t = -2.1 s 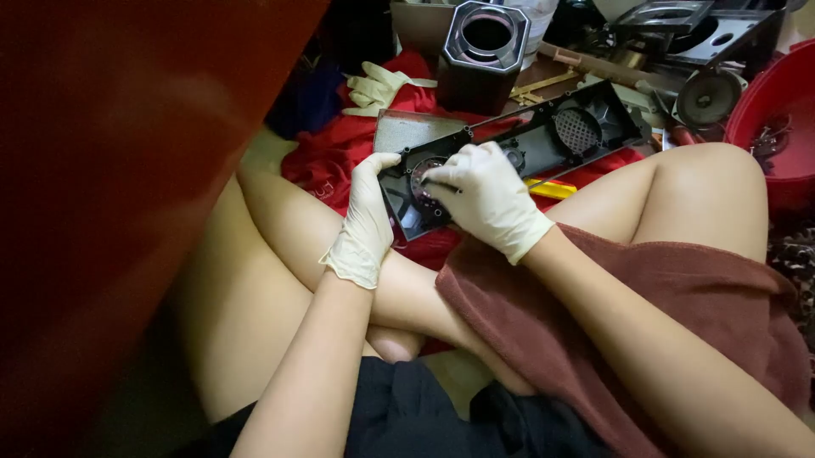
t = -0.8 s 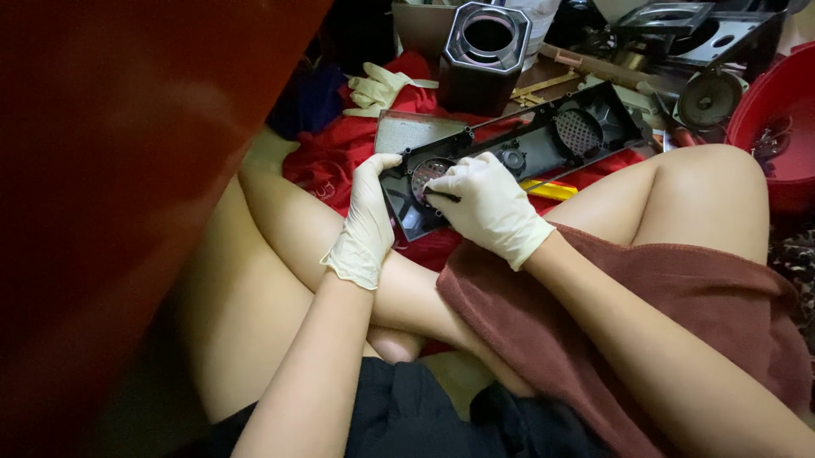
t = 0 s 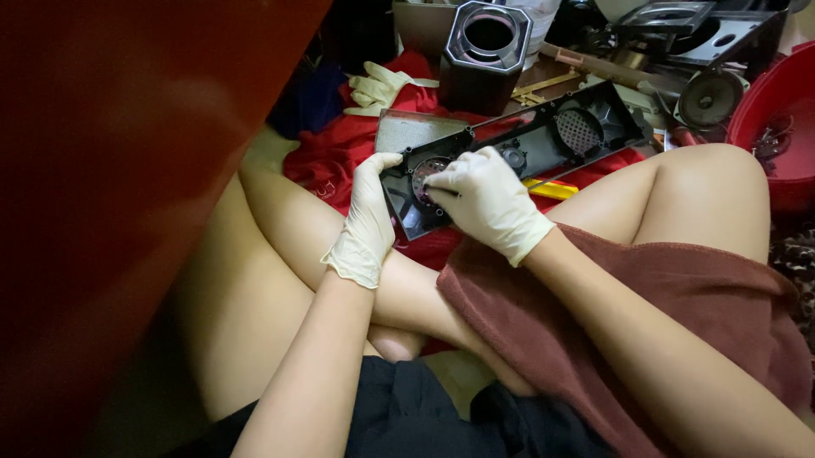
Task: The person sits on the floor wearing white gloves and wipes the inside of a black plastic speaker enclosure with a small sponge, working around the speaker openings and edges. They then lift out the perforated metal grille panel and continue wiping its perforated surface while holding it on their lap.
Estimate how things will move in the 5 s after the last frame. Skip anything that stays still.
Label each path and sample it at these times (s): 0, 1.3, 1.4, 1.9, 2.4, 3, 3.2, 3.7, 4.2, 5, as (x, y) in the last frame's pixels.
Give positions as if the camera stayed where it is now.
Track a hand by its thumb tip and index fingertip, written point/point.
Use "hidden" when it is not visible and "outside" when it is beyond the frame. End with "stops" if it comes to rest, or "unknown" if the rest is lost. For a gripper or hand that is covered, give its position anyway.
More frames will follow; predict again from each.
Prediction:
small thin beige sponge: hidden (431, 160) (424, 176) (408, 190) (408, 204) (415, 202) (418, 211) (419, 211) (417, 205) (413, 203)
left hand: (391, 159)/(398, 156) (388, 152)/(399, 150) (381, 150)/(396, 150) (372, 147)/(400, 151) (373, 143)/(405, 154) (369, 143)/(397, 156) (365, 142)/(395, 151) (365, 146)/(392, 154) stops
right hand: (428, 198)/(426, 188) (434, 172)/(434, 163) (430, 193)/(431, 183) (423, 191)/(404, 188) (434, 212)/(401, 205) (435, 201)/(405, 198) (438, 209)/(405, 208) (438, 208)/(407, 207) stops

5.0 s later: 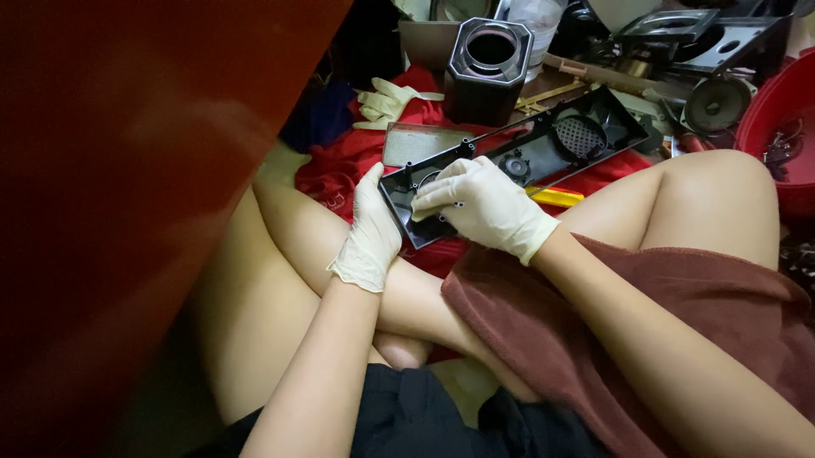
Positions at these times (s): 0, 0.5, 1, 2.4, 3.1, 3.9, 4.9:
small thin beige sponge: (419, 214) (417, 214) (413, 210) (446, 176) (439, 191) stops
right hand: (444, 216)/(413, 212) (435, 211)/(410, 208) (433, 205)/(402, 201) (461, 193)/(449, 183) (447, 196)/(445, 195) (453, 205)/(450, 198) (452, 210)/(449, 202)

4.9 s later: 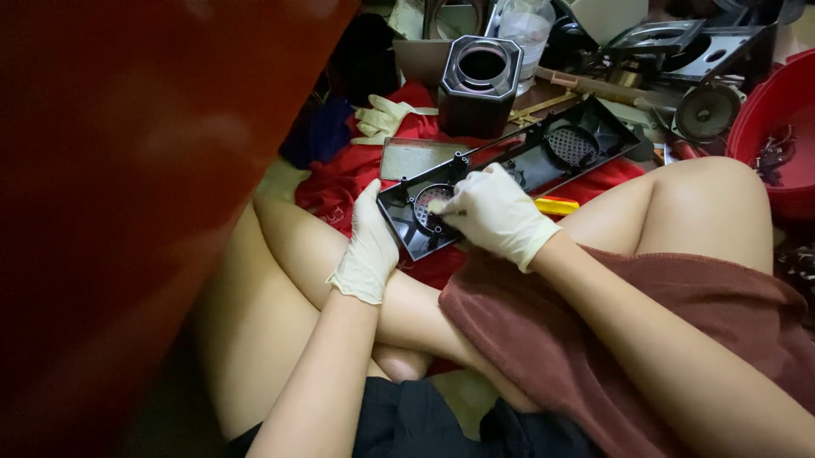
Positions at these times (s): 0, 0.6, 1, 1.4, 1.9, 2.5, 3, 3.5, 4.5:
small thin beige sponge: (436, 206) (440, 205) (446, 202) (440, 201) (441, 199) (432, 206) (425, 211) (428, 219) (458, 179)
right hand: (446, 223)/(443, 215) (449, 223)/(451, 215) (444, 216)/(450, 212) (436, 214)/(446, 207) (442, 211)/(448, 205) (435, 221)/(438, 215) (443, 224)/(435, 218) (447, 229)/(436, 224) (479, 197)/(461, 179)

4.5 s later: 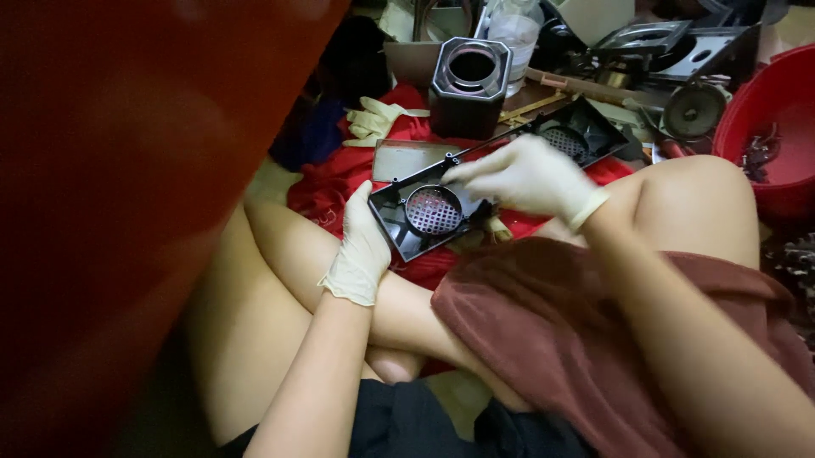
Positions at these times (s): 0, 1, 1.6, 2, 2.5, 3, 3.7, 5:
small thin beige sponge: (452, 178) (493, 182) (492, 176) (489, 167) (501, 148) (506, 139) (508, 135) (502, 142)
right hand: (473, 196)/(455, 179) (492, 175)/(492, 160) (496, 166)/(496, 152) (492, 158)/(499, 146) (508, 139)/(518, 131) (510, 130)/(520, 120) (512, 130)/(525, 122) (505, 137)/(516, 127)

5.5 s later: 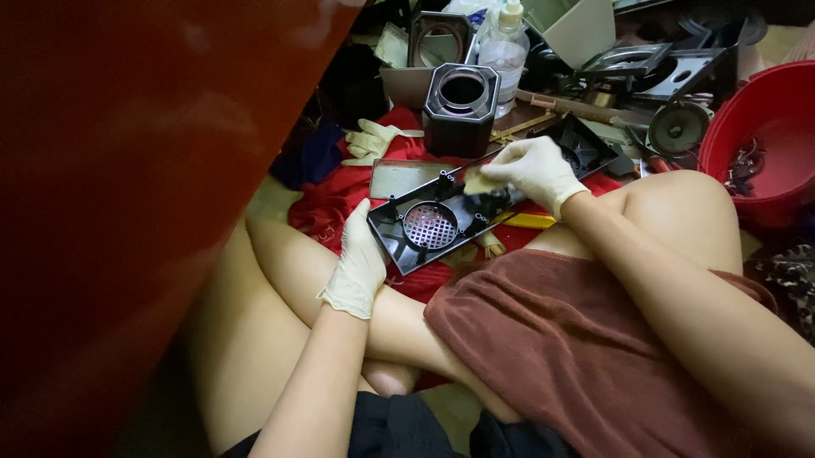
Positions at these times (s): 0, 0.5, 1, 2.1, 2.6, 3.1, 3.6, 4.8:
small thin beige sponge: (481, 182) (482, 178) (483, 179) (488, 178) (498, 174) (507, 165) (506, 166) (488, 176)
right hand: (479, 175)/(489, 170) (490, 178)/(494, 176) (496, 173)/(498, 160) (499, 173)/(506, 166) (506, 165)/(510, 158) (511, 164)/(520, 159) (509, 170)/(513, 159) (495, 172)/(504, 174)

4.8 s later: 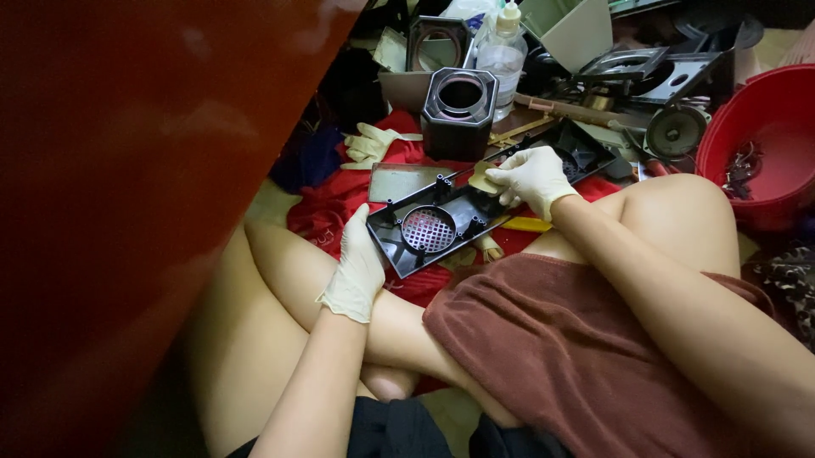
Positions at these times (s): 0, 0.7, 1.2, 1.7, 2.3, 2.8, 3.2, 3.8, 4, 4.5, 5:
small thin beige sponge: (485, 178) (499, 160) (488, 207) (495, 204) (495, 209) (498, 206) (503, 198) (531, 188) (523, 195) (517, 197) (518, 199)
right hand: (492, 174)/(501, 175) (508, 154)/(496, 141) (486, 199)/(482, 183) (495, 193)/(491, 178) (491, 200)/(486, 186) (497, 197)/(492, 182) (502, 190)/(497, 174) (532, 178)/(529, 165) (525, 187)/(520, 174) (517, 189)/(513, 174) (518, 190)/(515, 179)

